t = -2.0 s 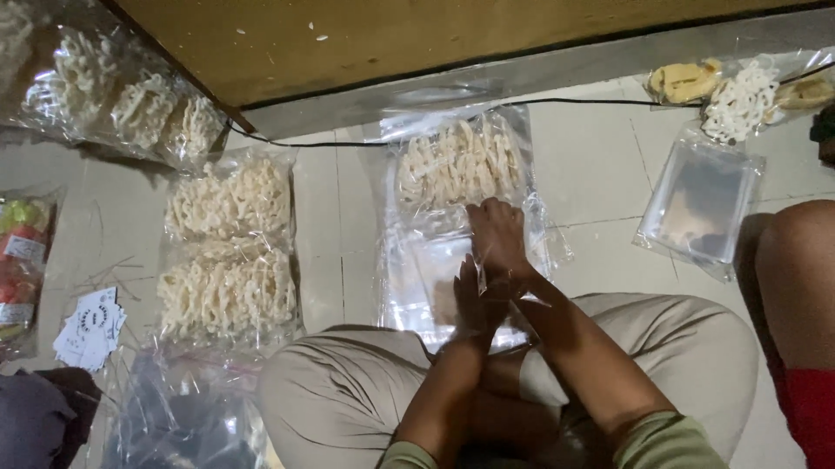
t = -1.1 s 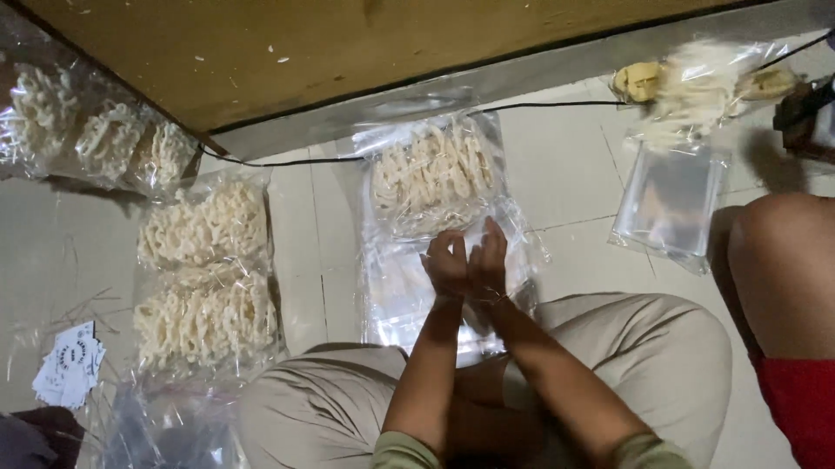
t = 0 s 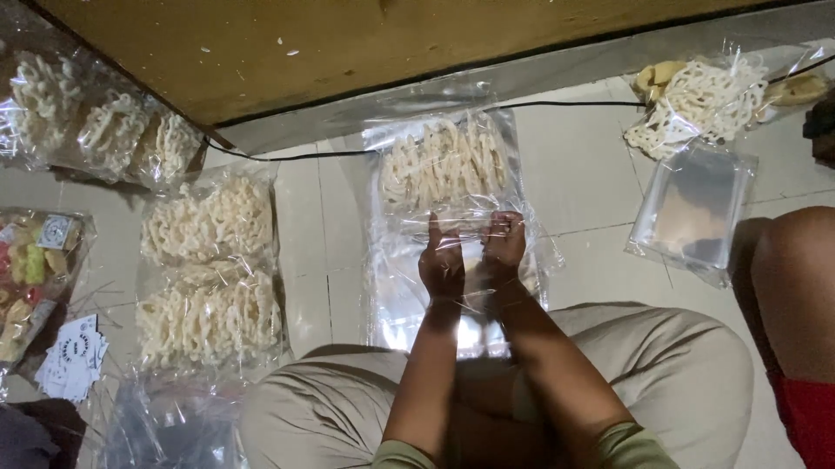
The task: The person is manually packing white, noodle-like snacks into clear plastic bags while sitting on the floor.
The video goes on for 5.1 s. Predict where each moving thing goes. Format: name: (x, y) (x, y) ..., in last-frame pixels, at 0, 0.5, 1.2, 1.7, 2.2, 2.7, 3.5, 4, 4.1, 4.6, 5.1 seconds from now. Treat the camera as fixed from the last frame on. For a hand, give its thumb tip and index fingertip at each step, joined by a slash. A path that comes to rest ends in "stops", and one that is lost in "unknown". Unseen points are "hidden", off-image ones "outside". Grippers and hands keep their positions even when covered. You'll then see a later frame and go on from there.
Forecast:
large clear plastic bag of snack packets: (450, 219) (446, 221) (454, 227) (452, 229) (450, 230) (452, 237) (453, 238) (443, 237) (446, 235) (452, 230) (451, 240)
small packet of white noodle snacks: (457, 219) (450, 220) (449, 227) (450, 226) (449, 232) (455, 233) (465, 258) stops
left hand: (459, 234)/(433, 213) (465, 250)/(440, 206) (514, 320)/(488, 281) (491, 306)/(486, 289) (488, 318)/(480, 298) (540, 362)/(499, 313) (552, 386)/(510, 307) (496, 322)/(479, 285) (501, 323)/(486, 289) (505, 336)/(504, 297) (503, 346)/(502, 341)
right hand: (500, 215)/(498, 213) (466, 251)/(463, 239) (456, 280)/(467, 271) (457, 245)/(449, 213) (457, 240)/(439, 223) (483, 273)/(471, 244) (516, 360)/(509, 317) (590, 303)/(565, 292) (594, 284)/(571, 270) (542, 378)/(522, 379) (490, 306)/(483, 279)

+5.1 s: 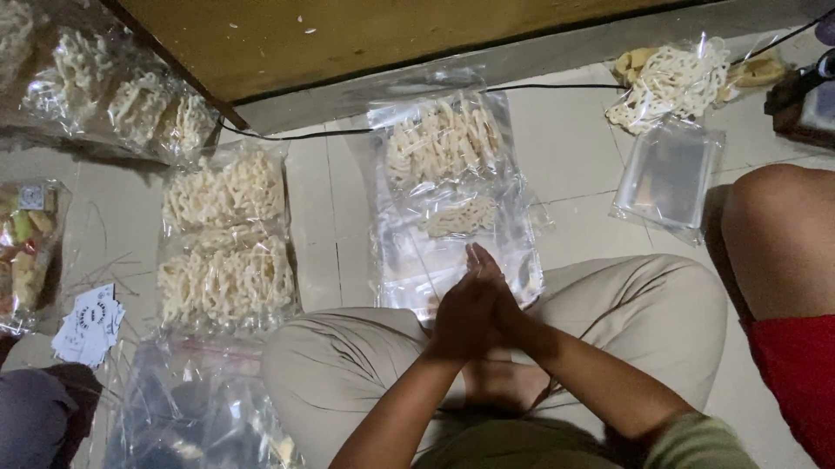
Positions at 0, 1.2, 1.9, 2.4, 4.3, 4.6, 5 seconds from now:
large clear plastic bag of snack packets: (450, 202) (451, 198) (454, 192) (465, 192) (449, 202) stops
small packet of white noodle snacks: (459, 218) (454, 234) (457, 189) (471, 193) (463, 198) stops
bunch of white noodle snack packets: (671, 86) (671, 86) (671, 86) (671, 86) (672, 104) (668, 104) (551, 240)
left hand: (498, 286)/(497, 288) (495, 285)/(506, 275) (509, 296)/(503, 272) (517, 279)/(514, 280) (305, 314)/(337, 323) (353, 327)/(350, 309) (451, 246)/(454, 222)
right hand: (485, 263)/(478, 242) (473, 239)/(476, 218) (470, 197)/(468, 173) (474, 238)/(461, 215) (676, 124)/(686, 136) (672, 134)/(681, 131) (582, 293)/(573, 263)

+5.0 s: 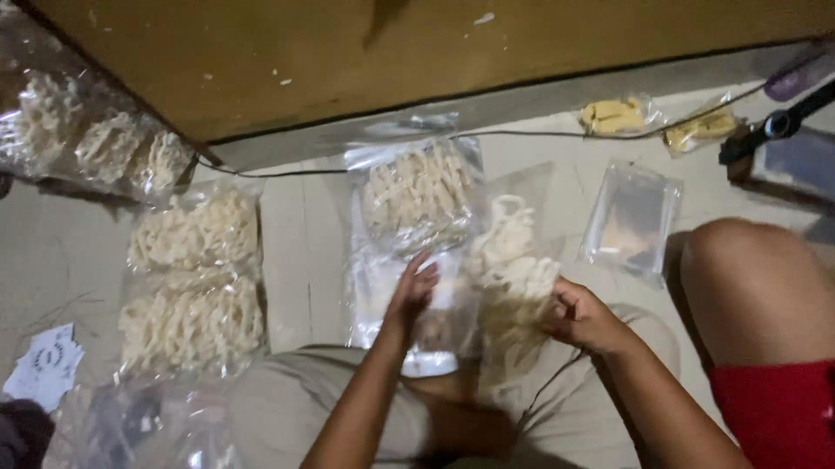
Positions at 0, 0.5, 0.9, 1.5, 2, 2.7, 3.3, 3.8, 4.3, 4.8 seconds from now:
bunch of white noodle snack packets: (513, 280) (567, 304) (523, 321) (511, 355) (614, 312) (614, 303) (463, 401) (456, 378) (462, 320) (468, 327)
left hand: (417, 285)/(421, 259) (435, 325)/(427, 284) (431, 362)/(421, 337) (503, 390)/(491, 319) (400, 255)/(342, 245) (403, 235)/(358, 210) (422, 304)/(435, 269) (431, 299)/(432, 273) (429, 301)/(442, 270) (455, 304)/(461, 275)
right hand: (546, 330)/(536, 300) (609, 305)/(600, 274) (559, 317)/(571, 282) (529, 364)/(555, 299) (650, 331)/(619, 292) (661, 333)/(626, 303) (515, 388)/(475, 341) (494, 371)/(462, 334) (467, 333)/(484, 284) (469, 345)/(458, 307)

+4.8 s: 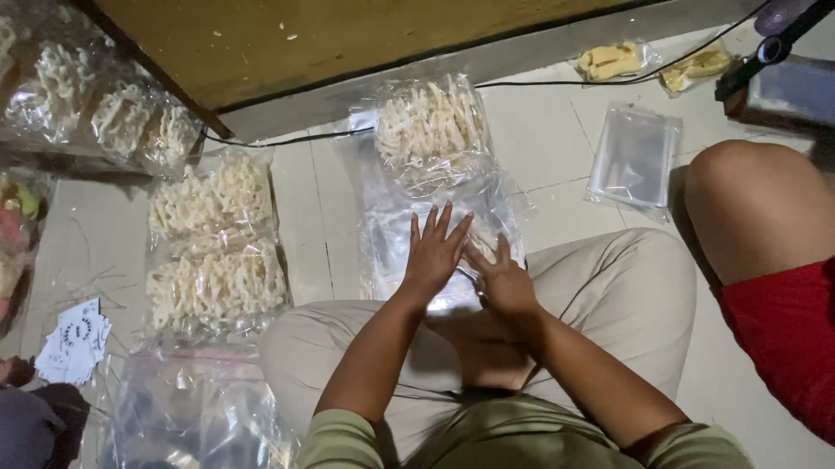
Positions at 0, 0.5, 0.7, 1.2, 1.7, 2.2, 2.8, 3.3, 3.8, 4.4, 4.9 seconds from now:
large clear plastic bag of snack packets: (437, 186) (438, 182) (445, 180) (431, 179) (436, 181) (434, 181) (439, 174) (438, 172) (443, 167) (443, 169) (444, 161)
bunch of white noodle snack packets: (480, 250) (486, 229) (488, 223) (475, 214) (486, 216) (486, 210) (488, 205) (486, 203) (485, 196) (481, 192) (485, 178)
left hand: (466, 241)/(470, 214) (469, 239)/(473, 214) (468, 241)/(472, 215) (465, 233)/(446, 234) (489, 228)/(461, 210) (495, 235)/(463, 209) (465, 223)/(455, 208) (439, 189)/(410, 183) (452, 198)/(423, 191) (432, 194)/(406, 188) (453, 183)/(423, 171)
right hand: (481, 283)/(469, 247) (485, 250)/(480, 204) (476, 237)/(470, 202) (488, 279)/(492, 244) (504, 251)/(518, 215) (512, 254)/(516, 221) (489, 250)/(501, 193) (486, 254)/(484, 217) (490, 248)/(485, 210) (494, 250)/(480, 208) (493, 248)/(477, 214)

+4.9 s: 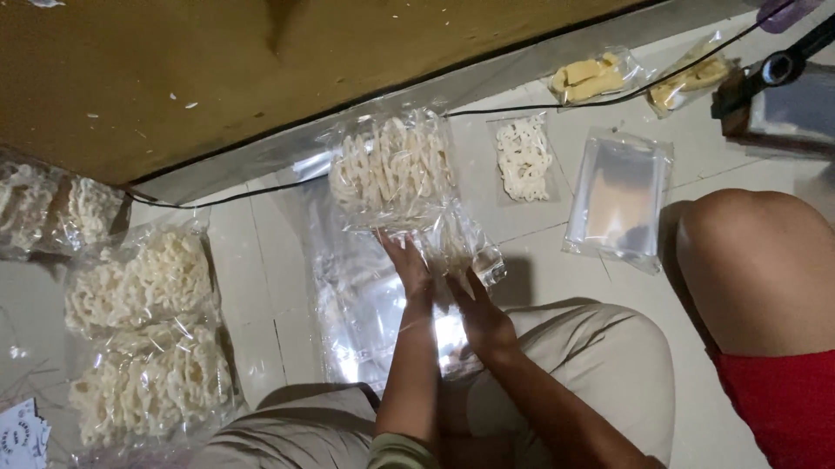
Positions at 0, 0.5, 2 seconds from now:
large clear plastic bag of snack packets: (404, 224) (408, 223) (423, 235)
bunch of white noodle snack packets: (453, 242) (450, 242) (468, 268)
left hand: (418, 246)/(384, 233) (437, 245)/(419, 229) (436, 299)/(420, 280)
right hand: (471, 314)/(449, 277) (455, 320)/(449, 273) (505, 326)/(509, 265)

